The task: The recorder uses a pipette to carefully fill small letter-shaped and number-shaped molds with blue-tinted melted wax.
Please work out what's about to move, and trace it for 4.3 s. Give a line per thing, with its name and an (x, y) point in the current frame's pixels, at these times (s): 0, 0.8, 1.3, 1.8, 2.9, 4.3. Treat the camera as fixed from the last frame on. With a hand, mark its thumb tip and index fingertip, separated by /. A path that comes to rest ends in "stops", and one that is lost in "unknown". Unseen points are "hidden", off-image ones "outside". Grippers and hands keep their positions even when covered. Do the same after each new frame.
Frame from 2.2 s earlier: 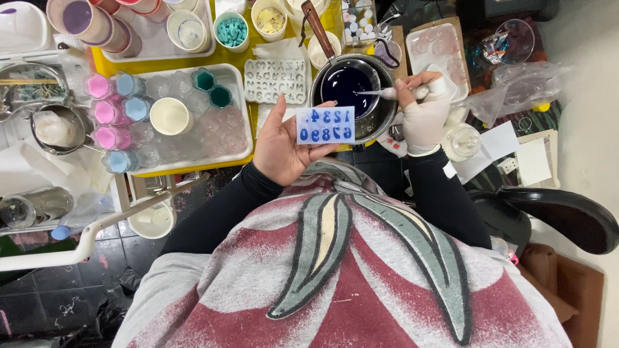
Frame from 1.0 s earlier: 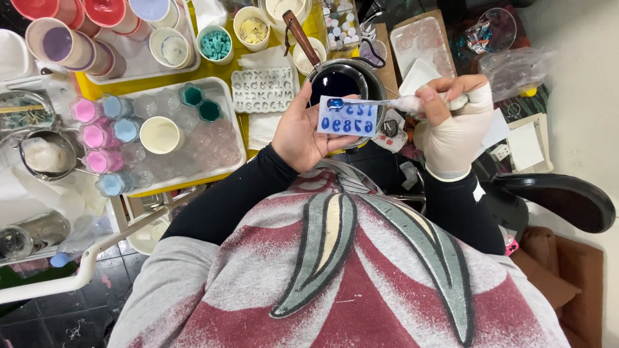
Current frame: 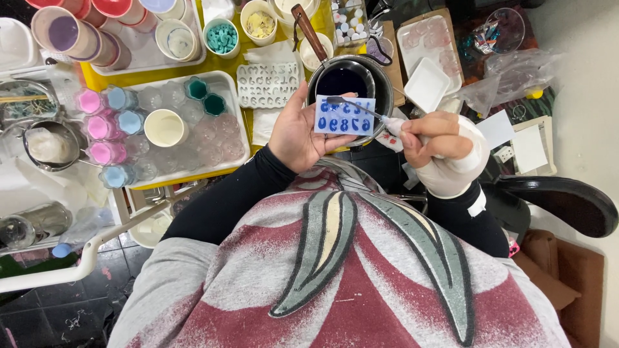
small translucent number mold with blue digits: (344, 115) (341, 117) (333, 116) (329, 116) (328, 113) (307, 118)
long metal spoon with white wrapped handle: (389, 123) (391, 114) (379, 104) (370, 102) (375, 113) (405, 91)
left hand: (301, 82)/(355, 97) (296, 84)/(349, 95) (285, 86)/(340, 97) (281, 84)/(338, 94) (282, 84)/(337, 92) (262, 95)/(314, 101)
right hand: (401, 131)/(425, 147) (423, 100)/(443, 105) (406, 115)/(431, 112) (398, 106)/(418, 104) (404, 115)/(422, 115) (429, 81)/(445, 87)

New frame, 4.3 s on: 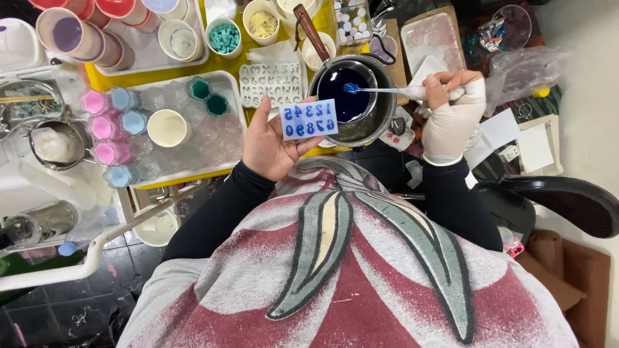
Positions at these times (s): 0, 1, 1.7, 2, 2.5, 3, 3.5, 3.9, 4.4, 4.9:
small translucent number mold with blue digits: (309, 119) (319, 111) (315, 113) (316, 115) stops
long metal spoon with white wrapped handle: (406, 91) (396, 111) (395, 122) (389, 112) (397, 115) (400, 104) (396, 108) (399, 113) (399, 118) (385, 113)
left hand: (263, 96)/(315, 102) (273, 86)/(326, 92) (268, 87)/(322, 91) (269, 88)/(324, 94) (272, 90)/(326, 95) stops
right hand: (430, 81)/(447, 86) (421, 102)/(443, 110) (419, 119)/(446, 125) (414, 109)/(437, 117) (424, 110)/(447, 118) (429, 102)/(453, 107) (423, 105)/(445, 117) (430, 106)/(451, 116) (428, 110)/(451, 118) (416, 102)/(440, 105)

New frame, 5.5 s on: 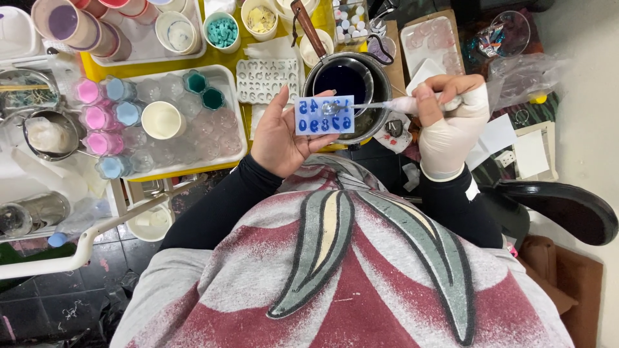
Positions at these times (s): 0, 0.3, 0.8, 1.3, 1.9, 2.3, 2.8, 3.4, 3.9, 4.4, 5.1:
long metal spoon with white wrapped handle: (392, 104) (388, 101) (392, 106) (392, 114) (389, 107) (384, 111) (368, 114) (381, 110) (383, 105) (378, 101) (388, 103)
right hand: (422, 90)/(442, 94) (417, 93)/(436, 103) (420, 99)/(441, 108) (422, 99)/(441, 104) (418, 89)/(435, 98) (409, 96)/(427, 98) (390, 100)/(412, 103) (404, 97)/(424, 99) (406, 92)/(426, 98) (401, 89)/(422, 92) (412, 90)/(431, 100)

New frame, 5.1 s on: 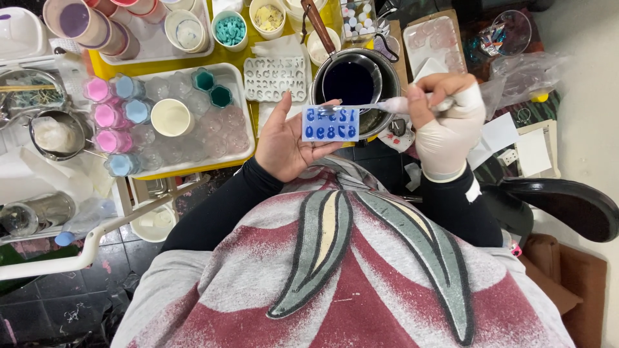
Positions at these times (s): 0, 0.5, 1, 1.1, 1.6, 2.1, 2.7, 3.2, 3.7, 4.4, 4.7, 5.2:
small translucent number mold with blue digits: (330, 124) (320, 123) (272, 131) (270, 131) (270, 127) (285, 119) (306, 115) (343, 114) stops
long metal spoon with white wrapped handle: (386, 105) (443, 96) (379, 90) (376, 93) (362, 95) (369, 91) (402, 85) (473, 64) stops
left hand: (284, 92)/(340, 104) (274, 93)/(327, 102) (225, 108)/(279, 109) (224, 110)/(277, 110) (224, 106)/(276, 104) (233, 99)/(286, 98) (246, 90)/(304, 96) (278, 92)/(335, 106) (281, 95)/(330, 104) (264, 132)/(292, 135) (270, 132)/(298, 131) (288, 128)/(315, 130)
right hand: (412, 92)/(430, 101) (479, 87)/(497, 94) (393, 98)/(411, 94) (389, 103)/(404, 100) (382, 107)/(389, 100) (376, 115)/(388, 101) (390, 128)/(419, 111) (331, 148)/(326, 102) (332, 140)/(327, 102) (333, 129)/(330, 98) stops

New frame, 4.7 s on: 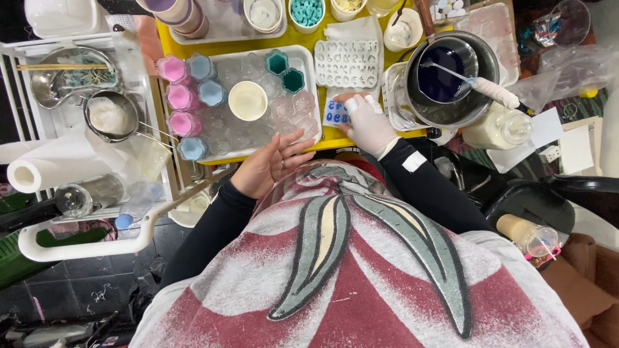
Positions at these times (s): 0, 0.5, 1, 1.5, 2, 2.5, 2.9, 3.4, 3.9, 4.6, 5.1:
small translucent number mold with blue digits: (341, 112) (346, 113) (276, 117) (276, 117) (276, 117) (276, 117) (276, 117) (276, 117) hidden hidden hidden
white silicone alphabet mold: (346, 64) (346, 64) (346, 64) (346, 64) (346, 64) (269, 64) (272, 66) (210, 66) (257, 159) (279, 142) (268, 136)
left hand: (274, 133)/(303, 131) (292, 129)/(320, 130) (303, 100)/(319, 97) (271, 78)/(280, 78) (264, 74)/(273, 71) (270, 77)/(255, 73) (273, 71)/(240, 72) (255, 76)/(235, 56) (244, 99)/(274, 85) (268, 98)/(329, 98) (257, 103)/(311, 98)
right hand: (342, 126)/(337, 99) (343, 127)/(339, 102) (372, 137)/(373, 123) (404, 145)/(406, 137) (385, 140)/(385, 132) (379, 142)/(379, 135) (383, 141)/(385, 135) (385, 139)/(386, 133) (335, 139)/(326, 91) (349, 125)/(348, 75) (396, 135)/(420, 86)

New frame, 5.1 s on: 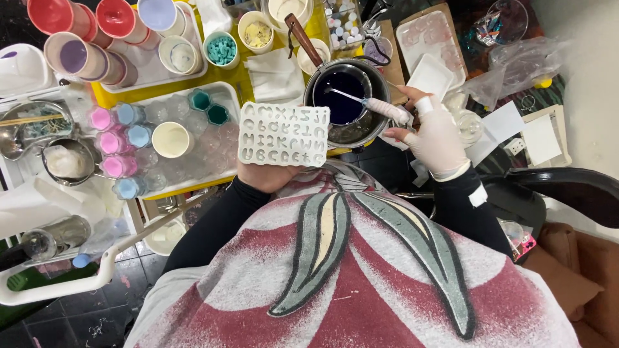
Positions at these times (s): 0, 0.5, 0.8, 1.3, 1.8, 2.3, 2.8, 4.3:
white silicone alphabet mold: (283, 134) (279, 143) (273, 144) (273, 136) (278, 132) (296, 122) (312, 116) (307, 122)
long metal spoon with white wrapped handle: (369, 103) (364, 90) (354, 89) (383, 82) (391, 79) (419, 72) (426, 76) (414, 88)
left hand: (247, 118)/(300, 108) (239, 125)/(291, 113) (233, 128)/(287, 112) (230, 127)/(275, 112) (239, 124)/(282, 111) (257, 111)/(300, 99) (263, 101)/(314, 92) (262, 109)/(310, 100)
right hand: (384, 135)/(401, 87) (379, 93)/(381, 81) (367, 93)/(371, 82) (403, 65)/(407, 67) (418, 58)/(417, 64) (456, 47)/(456, 53) (459, 48)/(460, 52) (429, 76)/(433, 90)

